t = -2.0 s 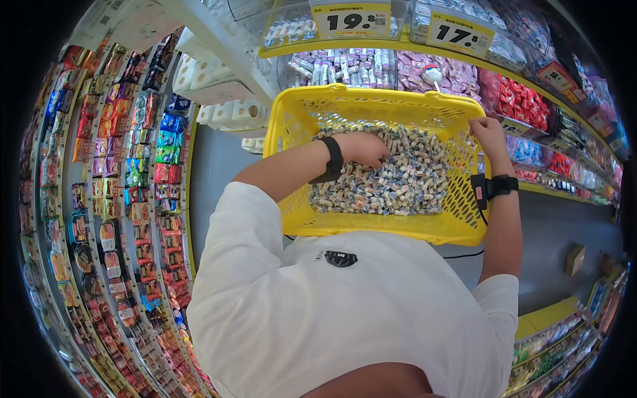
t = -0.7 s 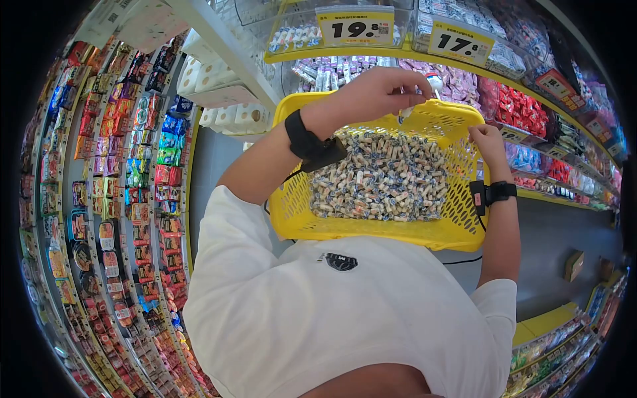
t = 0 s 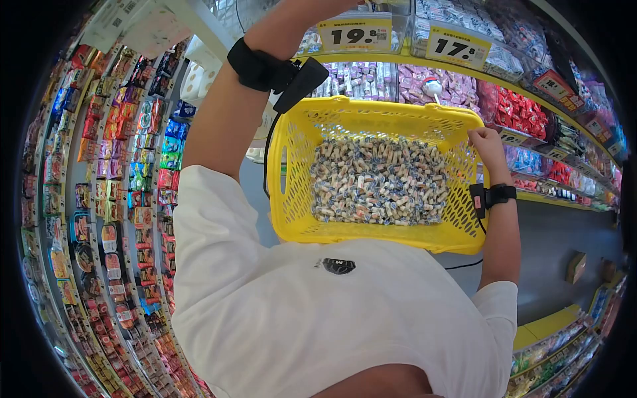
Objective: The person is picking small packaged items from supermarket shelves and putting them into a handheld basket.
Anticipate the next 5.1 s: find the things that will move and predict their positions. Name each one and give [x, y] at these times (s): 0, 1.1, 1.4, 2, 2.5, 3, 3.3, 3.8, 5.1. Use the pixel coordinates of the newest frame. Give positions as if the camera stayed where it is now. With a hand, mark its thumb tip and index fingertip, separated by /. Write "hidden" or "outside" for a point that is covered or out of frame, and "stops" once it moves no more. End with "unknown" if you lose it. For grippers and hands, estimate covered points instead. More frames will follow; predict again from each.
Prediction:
left hand: outside [391, 0]/[380, 12] outside/[395, 14] [397, 10]/[395, 19] [395, 10]/[390, 19] [392, 7]/[385, 15] outside [433, 108]/[425, 100] [389, 177]/[392, 172]

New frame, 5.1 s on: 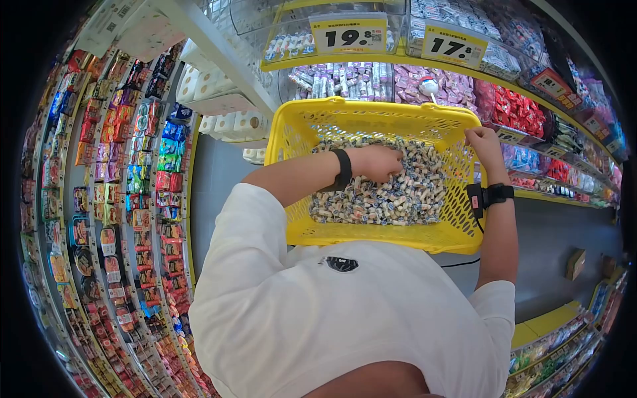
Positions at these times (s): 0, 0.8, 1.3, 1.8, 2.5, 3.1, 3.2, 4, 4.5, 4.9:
handful of blue-and-white wrapped candies: hidden [419, 126] [411, 22] hidden hidden hidden hidden hidden hidden hidden
left hand: [386, 177]/[389, 172] [423, 134]/[427, 128] [416, 16]/[413, 15] outside [388, 10]/[380, 15] [391, 12]/[384, 17] [392, 11]/[385, 16] [392, 4]/[386, 12] outside [439, 67]/[429, 69]

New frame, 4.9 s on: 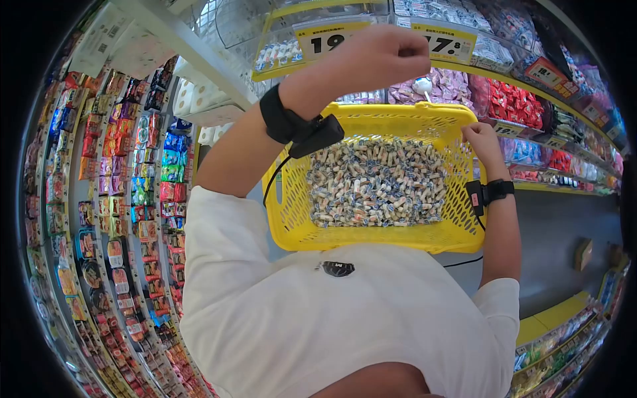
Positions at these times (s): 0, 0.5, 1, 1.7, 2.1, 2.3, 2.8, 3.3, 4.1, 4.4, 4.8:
handful of blue-and-white wrapped candies: hidden hidden hidden [397, 138] [394, 82] [359, 18] hidden hidden hidden hidden hidden
left hand: [425, 65]/[416, 68] [394, 153]/[395, 151] [376, 163]/[383, 158] [398, 148]/[402, 141] [399, 97]/[404, 81] [376, 31]/[375, 15] outside outside [364, 8]/[358, 17] stops

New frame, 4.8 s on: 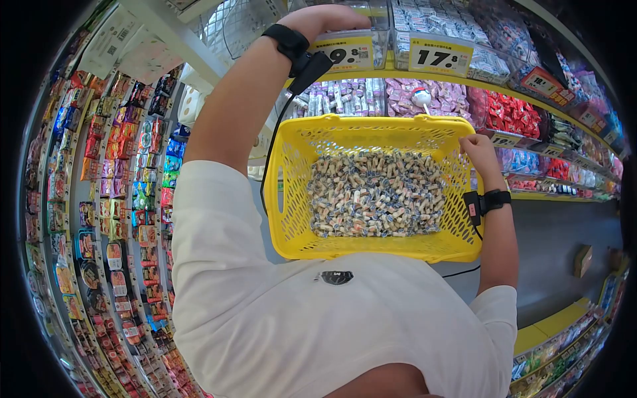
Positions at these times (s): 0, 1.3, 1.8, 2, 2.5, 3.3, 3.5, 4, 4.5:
handful of blue-and-white wrapped candies: hidden hidden hidden hidden hidden [409, 161] [424, 149] [406, 36] hidden
left hand: [367, 21]/[362, 30] [388, 14]/[377, 15] [416, 142]/[409, 137] [407, 164]/[403, 162] [395, 173]/[405, 166] [411, 168]/[410, 157] [421, 158]/[418, 146] [406, 49]/[407, 45] [357, 7]/[356, 12]

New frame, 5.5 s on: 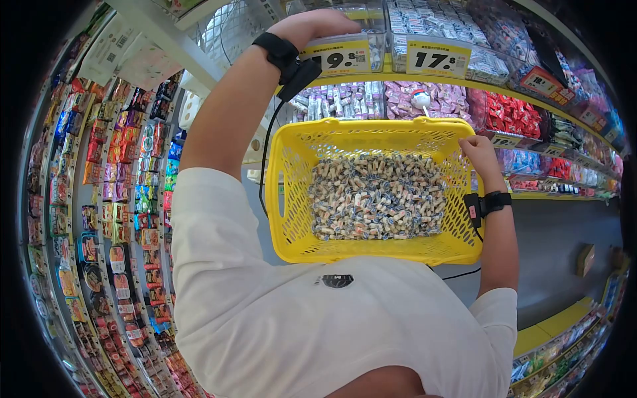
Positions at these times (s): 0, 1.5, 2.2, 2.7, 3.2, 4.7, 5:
handful of blue-and-white wrapped candies: hidden hidden hidden hidden hidden [378, 132] [340, 29]
left hand: [360, 31]/[350, 32] [360, 2]/[354, 7] [414, 170]/[409, 164] [373, 183]/[384, 178] [366, 191]/[371, 188] [400, 117]/[396, 116] [351, 23]/[361, 25]

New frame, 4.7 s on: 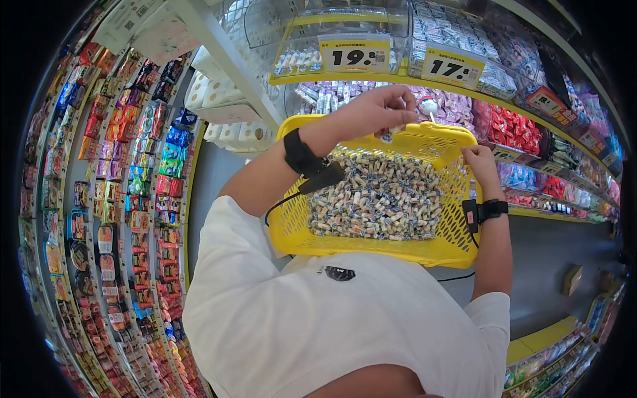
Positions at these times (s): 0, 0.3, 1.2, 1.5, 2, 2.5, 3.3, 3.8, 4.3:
handful of blue-and-white wrapped candies: [390, 129] [372, 27] [351, 28] hidden hidden hidden hidden hidden hidden
left hand: [413, 118]/[409, 116] [383, 22]/[392, 25] [371, 25]/[364, 30] [373, 28]/[365, 33] [372, 28]/[363, 34] [372, 24]/[365, 29] [399, 114]/[395, 111] [380, 175]/[378, 172] [365, 193]/[378, 186]

